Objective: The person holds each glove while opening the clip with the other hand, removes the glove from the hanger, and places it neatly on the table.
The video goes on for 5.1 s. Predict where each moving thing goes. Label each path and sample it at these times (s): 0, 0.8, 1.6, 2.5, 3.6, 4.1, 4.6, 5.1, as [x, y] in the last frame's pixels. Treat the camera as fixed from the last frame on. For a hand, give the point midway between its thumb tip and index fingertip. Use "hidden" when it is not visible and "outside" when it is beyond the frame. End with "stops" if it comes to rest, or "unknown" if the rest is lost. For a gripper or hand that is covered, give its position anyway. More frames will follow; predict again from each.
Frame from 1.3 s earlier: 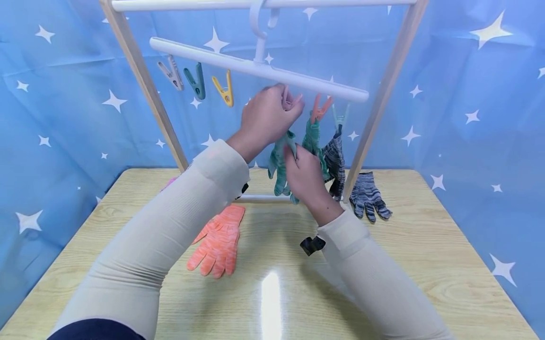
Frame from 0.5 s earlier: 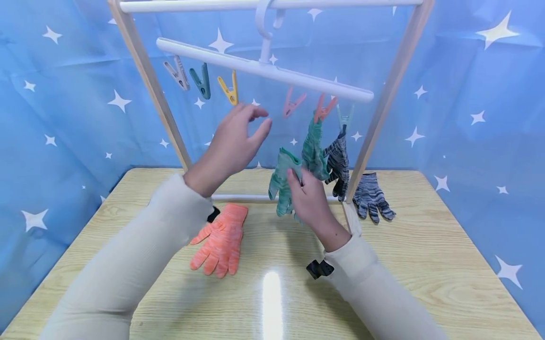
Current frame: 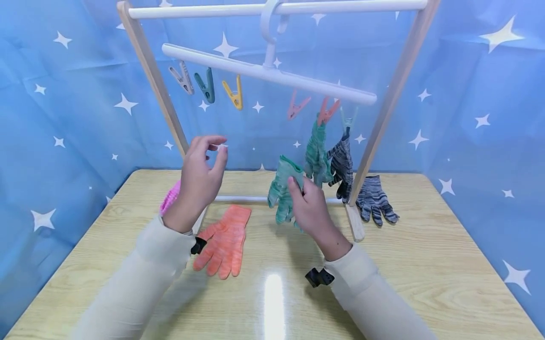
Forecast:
green knit glove: [285, 188] [282, 200] [273, 213] [271, 236] [272, 244] stops
left hand: [231, 144] [186, 152] [193, 156] stops
right hand: [300, 189] [297, 194] [291, 200] [282, 218] [285, 211] [287, 229] [286, 220] [296, 199]

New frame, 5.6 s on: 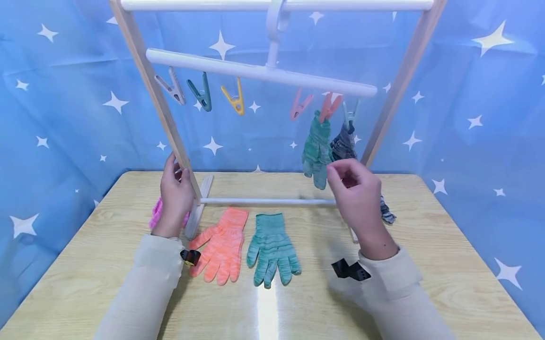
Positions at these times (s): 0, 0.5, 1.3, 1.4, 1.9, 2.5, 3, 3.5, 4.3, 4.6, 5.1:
black and grey striped glove: [343, 144] [343, 144] [343, 144] [343, 144] [342, 157] [344, 165] [346, 169] [343, 173] [352, 175] stops
right hand: [335, 168] [362, 151] [359, 151] [358, 153] [351, 156] [351, 160] [349, 164] [347, 163] [341, 168] [340, 169] [337, 171]

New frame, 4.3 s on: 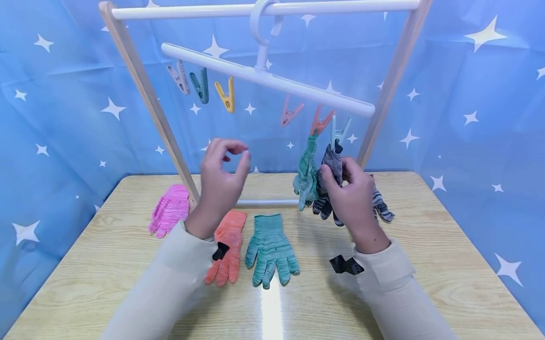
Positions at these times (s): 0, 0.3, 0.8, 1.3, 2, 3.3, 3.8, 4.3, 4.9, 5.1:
black and grey striped glove: [329, 177] [328, 178] [326, 178] [323, 180] [321, 183] [321, 184] stops
mint green clothes clip: [339, 131] [339, 131] [339, 131] [327, 127] hidden hidden hidden hidden hidden hidden
left hand: [253, 150] [287, 138] [319, 133] [334, 135] [339, 130] [335, 129] [335, 129] [336, 129] [340, 126] [340, 126]
right hand: [333, 168] [333, 169] [330, 171] [328, 172] [327, 176] stops

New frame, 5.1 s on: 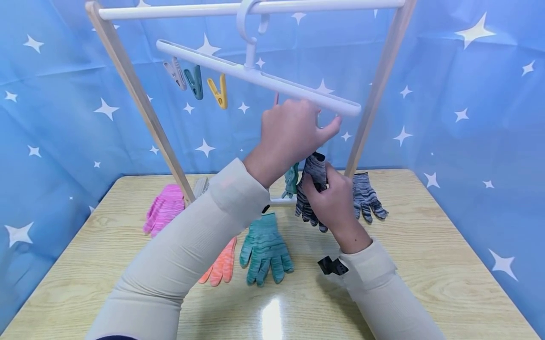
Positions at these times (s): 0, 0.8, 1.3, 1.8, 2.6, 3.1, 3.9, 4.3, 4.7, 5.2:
black and grey striped glove: [312, 187] [310, 187] [309, 186] [307, 186] [304, 189] [307, 205] [309, 221] [311, 227] [312, 231] [315, 234]
left hand: [330, 124] [258, 147] [203, 162] [172, 158] [177, 161] stops
right hand: [318, 178] [317, 171] [317, 169] [319, 165] [316, 181] [324, 196] [326, 210] [327, 214] [327, 216] [330, 220]

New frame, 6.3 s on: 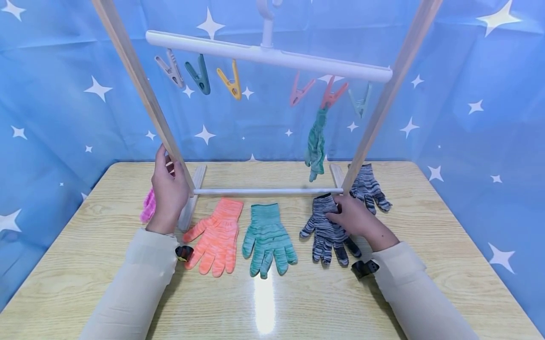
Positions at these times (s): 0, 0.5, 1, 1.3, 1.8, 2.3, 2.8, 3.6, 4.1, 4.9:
green knit glove: [316, 145] [316, 145] [316, 145] [316, 145] [316, 145] [316, 145] [316, 145] [316, 137] [312, 143] [316, 157]
right hand: [336, 215] [333, 211] [334, 210] [336, 202] [346, 182] [352, 171] [343, 149] [326, 130] [325, 136] [326, 147]

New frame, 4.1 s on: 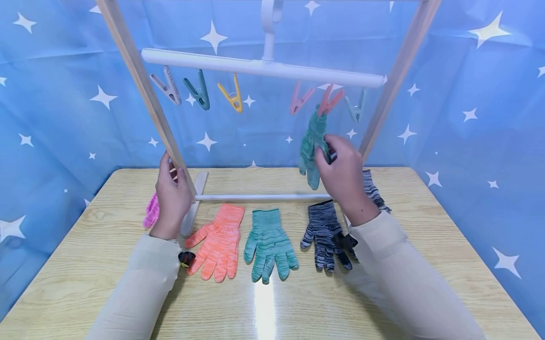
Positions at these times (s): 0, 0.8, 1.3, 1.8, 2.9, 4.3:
green knit glove: [313, 148] [315, 162] [315, 166] [311, 167] [313, 167] [310, 172]
coral clothes clip: [329, 101] [329, 101] [329, 101] [329, 101] [329, 101] [335, 121]
left hand: [182, 157] [183, 157] [182, 157] [182, 158] [220, 148] [331, 120]
right hand: [324, 142] [325, 153] [328, 158] [325, 161] [324, 161] [321, 164]

